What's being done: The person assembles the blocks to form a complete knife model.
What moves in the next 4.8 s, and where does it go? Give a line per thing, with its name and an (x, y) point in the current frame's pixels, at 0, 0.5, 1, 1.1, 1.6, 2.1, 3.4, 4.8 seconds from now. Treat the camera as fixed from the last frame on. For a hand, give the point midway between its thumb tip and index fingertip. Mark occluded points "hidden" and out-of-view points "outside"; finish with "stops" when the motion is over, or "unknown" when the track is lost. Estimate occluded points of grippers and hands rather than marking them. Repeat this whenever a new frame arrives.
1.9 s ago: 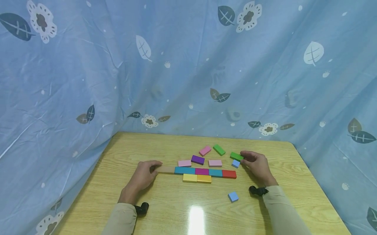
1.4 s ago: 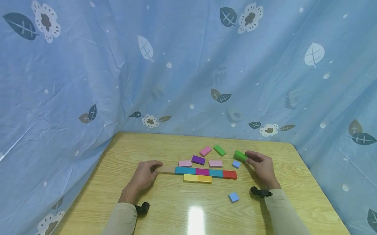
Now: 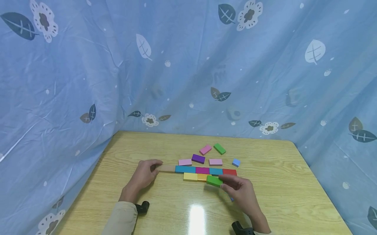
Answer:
green rectangular block: (215, 181) (197, 185) (190, 191) (190, 191) (190, 190) (190, 185) stops
right hand: (221, 182) (202, 185) (194, 191) (194, 192) (192, 193) (192, 188) (216, 158) (227, 147)

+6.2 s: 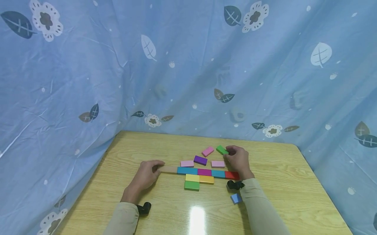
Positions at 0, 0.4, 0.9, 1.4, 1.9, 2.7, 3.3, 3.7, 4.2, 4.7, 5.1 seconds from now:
green rectangular block: (223, 151) (227, 151) (234, 162) (228, 177) (215, 183) (208, 186) stops
right hand: (227, 152) (232, 152) (240, 165) (234, 179) (220, 185) (212, 188) (211, 188) (211, 188) (211, 188) (211, 188) (215, 178)

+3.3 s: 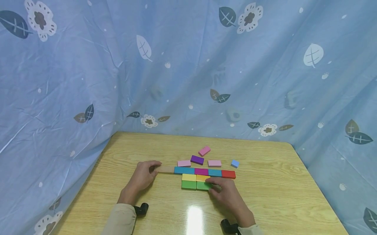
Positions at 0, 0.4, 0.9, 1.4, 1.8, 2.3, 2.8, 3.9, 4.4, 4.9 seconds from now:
light pink rectangular block: (214, 163) (214, 163) (214, 163) (214, 163) (214, 163) (214, 163) (214, 163) (216, 162) (221, 166) (221, 178)
right hand: (208, 187) (208, 188) (208, 187) (208, 187) (212, 177) (222, 159) (219, 161) (221, 162) (227, 168) (227, 179)

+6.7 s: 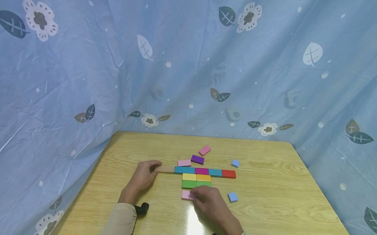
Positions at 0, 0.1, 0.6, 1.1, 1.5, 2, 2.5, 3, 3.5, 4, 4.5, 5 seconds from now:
darker pink rectangular block: (205, 151) (205, 151) (205, 151) (205, 151) (205, 151) (205, 151) (205, 151) (205, 151) (204, 150) (204, 151) (211, 151) (233, 168)
left hand: (160, 169) (160, 169) (160, 169) (161, 169) (174, 175) (191, 192) stops
right hand: (192, 199) (191, 198) (190, 195) (194, 191) (212, 169) (222, 155) (218, 151) (212, 149) (208, 146) (209, 150) (217, 151) (240, 169)

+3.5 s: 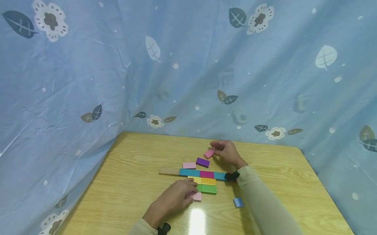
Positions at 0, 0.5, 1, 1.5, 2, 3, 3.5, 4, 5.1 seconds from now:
darker pink rectangular block: (210, 153) (210, 154) (217, 154) (240, 172) (246, 190) (214, 196) (210, 196) (209, 196) hidden
right hand: (213, 149) (214, 152) (223, 154) (246, 174) (253, 191) (221, 197) (215, 199) (214, 199) unknown

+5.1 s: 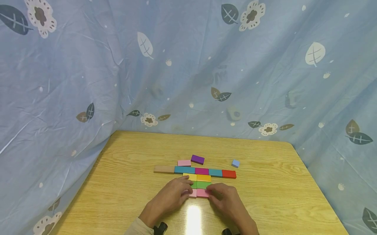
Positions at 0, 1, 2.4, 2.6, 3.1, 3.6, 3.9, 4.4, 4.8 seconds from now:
purple rectangular block: (197, 159) (197, 159) (197, 159) (198, 159) (198, 159) (207, 158) (219, 164) (241, 174) (239, 175)
left hand: (192, 195) (204, 193) (207, 195) stops

